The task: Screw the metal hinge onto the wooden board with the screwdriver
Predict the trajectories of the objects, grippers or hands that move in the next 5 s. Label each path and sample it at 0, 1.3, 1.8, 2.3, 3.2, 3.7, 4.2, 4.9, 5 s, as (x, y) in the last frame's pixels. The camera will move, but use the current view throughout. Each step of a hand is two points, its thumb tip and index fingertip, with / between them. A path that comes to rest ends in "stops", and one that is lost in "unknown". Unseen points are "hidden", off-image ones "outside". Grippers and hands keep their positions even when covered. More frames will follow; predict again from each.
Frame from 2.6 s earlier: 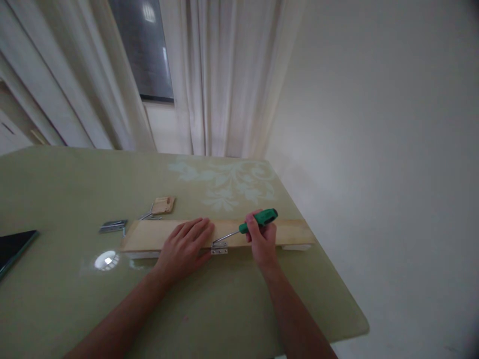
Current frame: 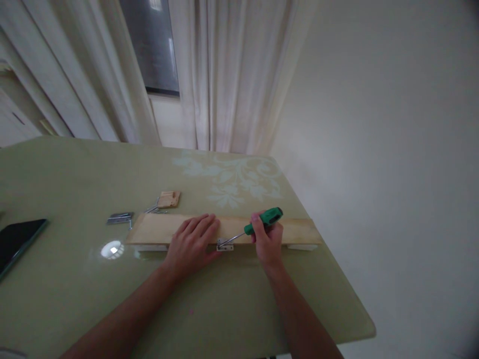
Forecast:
green-handled screwdriver: (252, 227) (263, 226) (255, 228) (261, 227) (256, 229) (266, 227) (254, 230) (261, 228) (261, 228)
left hand: (219, 242)/(220, 223) (219, 243)/(219, 222) (220, 244)/(220, 223) (219, 243)/(220, 223) (219, 242)/(220, 223) (218, 243)/(221, 222) (221, 246)/(219, 223) (226, 247)/(224, 235) (225, 247)/(224, 235)
right hand: (252, 214)/(250, 224) (267, 210)/(264, 222) (257, 213)/(255, 221) (260, 212)/(262, 221) (259, 213)/(258, 224) (269, 211)/(269, 219) (256, 214)/(255, 225) (261, 212)/(261, 222) (261, 212)/(260, 221)

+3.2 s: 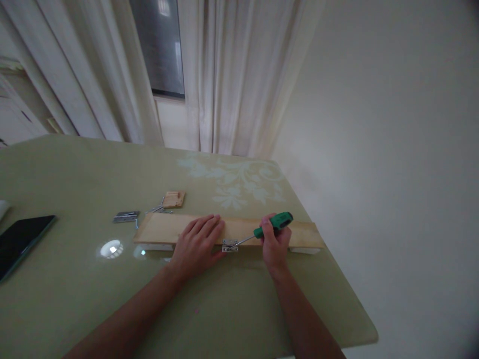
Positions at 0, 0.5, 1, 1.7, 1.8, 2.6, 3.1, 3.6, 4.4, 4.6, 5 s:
green-handled screwdriver: (261, 231) (271, 230) (259, 232) (265, 231) (266, 230) (257, 234) (264, 233) (270, 232) (264, 233) (265, 233) (270, 233)
left hand: (223, 244)/(225, 224) (222, 244)/(225, 224) (225, 247)/(224, 224) (231, 249)/(229, 236) stops
right hand: (264, 216)/(263, 226) (274, 214)/(273, 222) (262, 217)/(259, 227) (266, 215)/(265, 225) (266, 215)/(265, 223) (259, 220)/(256, 230) (266, 218)/(263, 227) (272, 216)/(270, 225) (264, 218)/(265, 227) (267, 217)/(267, 227) (272, 216)/(268, 226)

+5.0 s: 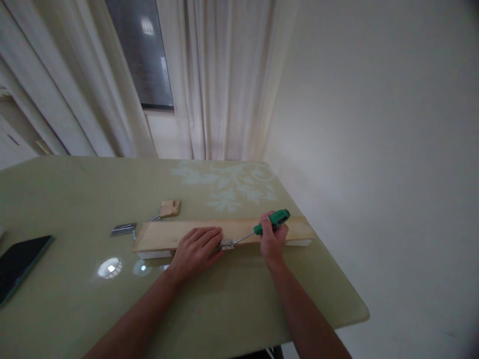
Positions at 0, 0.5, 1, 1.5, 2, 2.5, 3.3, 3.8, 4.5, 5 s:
green-handled screwdriver: (261, 228) (258, 229) (264, 227) (231, 196) (228, 204) (228, 208) (225, 214) (225, 206) (221, 213) (220, 216)
right hand: (262, 213)/(260, 223) (256, 215)/(258, 225) (268, 211)/(265, 222) (219, 190)/(230, 180) (215, 205)/(223, 197) (214, 210)/(221, 200) (216, 221)/(218, 210) (231, 209)/(209, 190) (220, 217)/(206, 211) (213, 221)/(214, 222)

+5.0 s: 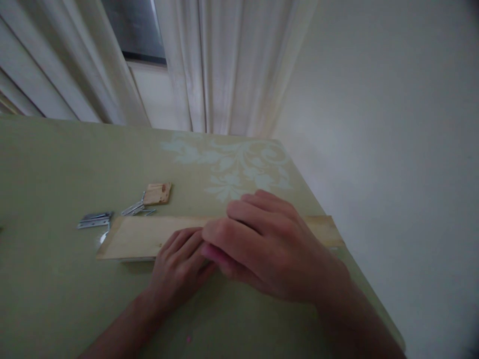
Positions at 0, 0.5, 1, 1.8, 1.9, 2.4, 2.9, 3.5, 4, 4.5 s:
green-handled screwdriver: (225, 241) (223, 243) (236, 239) (226, 228) (229, 224) (226, 218) (225, 217) (214, 216) (228, 218) (232, 215)
left hand: (214, 251)/(216, 250) (217, 257)/(223, 234) (225, 237)/(239, 232) (229, 242)/(234, 233) (234, 250)/(235, 228) (227, 246)/(234, 238) (229, 242)/(235, 225) (228, 243)/(232, 232) (234, 259)/(240, 228) (232, 255)/(240, 229)
right hand: (210, 247)/(212, 244) (222, 246)/(196, 226) (220, 250)/(205, 208) (219, 245)/(195, 206) (211, 245)/(201, 212) (225, 232)/(198, 193) (215, 239)/(207, 189) (207, 247)/(200, 178) (212, 230)/(208, 181) (230, 228)/(194, 186)

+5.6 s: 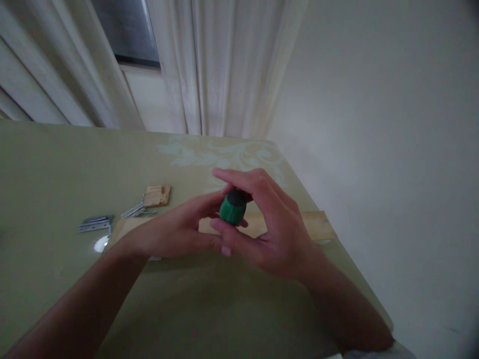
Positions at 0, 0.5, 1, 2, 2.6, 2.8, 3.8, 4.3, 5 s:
green-handled screwdriver: (232, 212) (228, 213) (223, 211) (229, 218) (236, 218) (234, 218) (233, 210) (239, 211) (299, 201)
left hand: (233, 246)/(238, 228) (234, 236)/(237, 228) (229, 245)/(238, 217) (226, 236)/(233, 229) (238, 252)/(250, 218) (237, 238)/(247, 221) (232, 238)/(239, 228) unknown
right hand: (223, 221)/(212, 176) (221, 223)/(210, 176) (217, 225)/(207, 180) (215, 233)/(211, 178) (213, 237)/(216, 174) (213, 236)/(217, 173) (219, 226)/(215, 174) (224, 223)/(218, 179) (270, 206)/(297, 146)

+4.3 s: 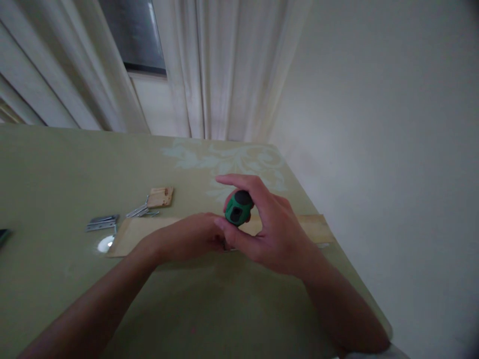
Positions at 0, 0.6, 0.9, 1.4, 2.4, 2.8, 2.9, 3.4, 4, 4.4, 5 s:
green-handled screwdriver: (237, 212) (288, 203) (269, 199) (258, 212) (251, 213) (249, 216) (250, 216) (252, 221) (251, 223) (249, 222) (247, 215)
right hand: (222, 223)/(217, 181) (263, 207)/(286, 154) (253, 199)/(265, 159) (241, 204)/(252, 206) (233, 209)/(243, 208) (235, 215)/(240, 213) (232, 216)/(241, 215) (234, 219)/(248, 222) (232, 223)/(246, 220) (232, 226)/(240, 223) (241, 219)/(234, 207)

